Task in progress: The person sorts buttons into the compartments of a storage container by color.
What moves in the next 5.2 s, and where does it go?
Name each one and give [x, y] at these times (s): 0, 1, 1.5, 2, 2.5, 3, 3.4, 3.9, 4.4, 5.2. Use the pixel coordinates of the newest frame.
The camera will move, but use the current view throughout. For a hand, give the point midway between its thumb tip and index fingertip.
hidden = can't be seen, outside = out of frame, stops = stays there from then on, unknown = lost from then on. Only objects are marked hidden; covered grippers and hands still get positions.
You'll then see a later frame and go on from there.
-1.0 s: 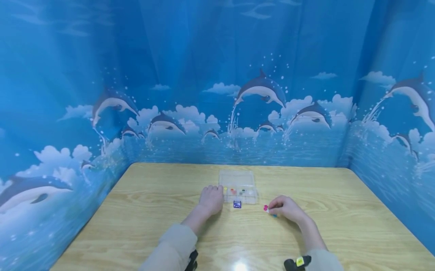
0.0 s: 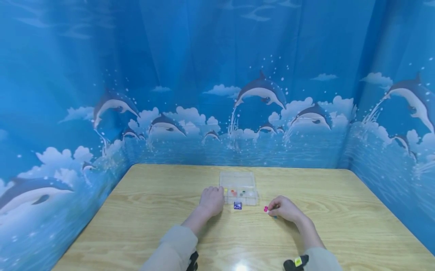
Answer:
white button: [268, 213] [274, 201] [269, 195] [265, 189] [261, 189] [255, 188] [250, 193] stops
right hand: [268, 213] [273, 201] [269, 194] [265, 188] [260, 187] [256, 187] [253, 187] [259, 185] [270, 191] [280, 199]

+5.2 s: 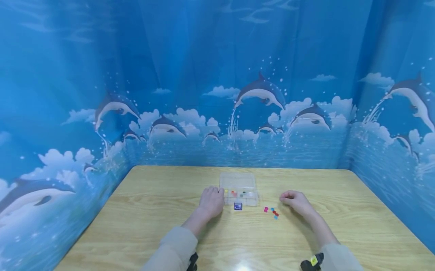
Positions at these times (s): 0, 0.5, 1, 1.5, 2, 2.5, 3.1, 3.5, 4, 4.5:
light blue button: [273, 209] [273, 209] [273, 209] [272, 209] [272, 210] [273, 209] [267, 199] [263, 196] [258, 194] [254, 195]
right hand: [280, 199] [276, 202] [272, 207] [271, 209] [272, 210] [273, 209] [267, 198] [264, 196] [259, 194] [255, 195]

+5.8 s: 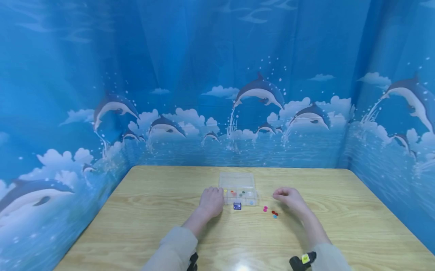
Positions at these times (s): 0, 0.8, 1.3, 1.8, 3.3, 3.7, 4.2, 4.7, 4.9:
light blue button: [275, 217] [275, 217] [275, 217] [275, 216] [276, 213] [275, 208] [270, 203] [264, 199] [262, 196]
right hand: [273, 196] [274, 211] [274, 216] [274, 216] [276, 211] [276, 207] [271, 203] [265, 198] [263, 196]

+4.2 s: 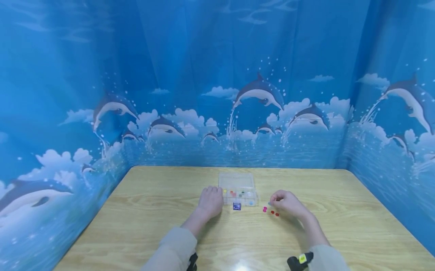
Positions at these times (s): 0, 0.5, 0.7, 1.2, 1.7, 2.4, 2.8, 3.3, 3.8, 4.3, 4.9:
light blue button: [270, 203] [264, 199] [262, 196] [256, 195] [252, 196] [249, 200] stops
right hand: [270, 203] [265, 199] [263, 196] [257, 195] [253, 194] [259, 196] [265, 199] [266, 204] [266, 208] stops

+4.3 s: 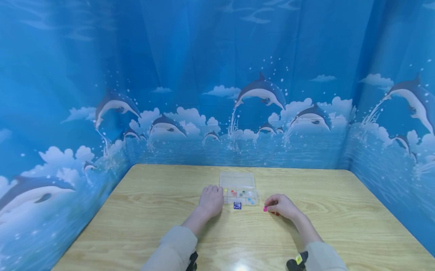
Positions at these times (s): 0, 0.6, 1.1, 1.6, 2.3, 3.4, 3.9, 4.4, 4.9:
bright pink button: [266, 208] [265, 207] [266, 208] [267, 207] [263, 201] [254, 192] [249, 191] [246, 192] [244, 193]
right hand: [266, 208] [265, 209] [266, 210] [267, 209] [265, 201] [255, 192] [251, 192] [247, 193] [246, 193]

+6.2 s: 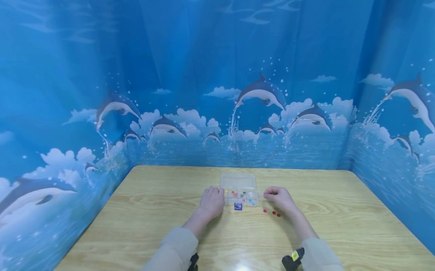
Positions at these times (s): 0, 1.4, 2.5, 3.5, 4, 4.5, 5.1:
bright pink button: [265, 211] [265, 211] [265, 212] [265, 203] [259, 197] [254, 192] [248, 192]
right hand: [264, 196] [263, 210] [265, 212] [265, 204] [261, 197] [256, 193] [249, 192]

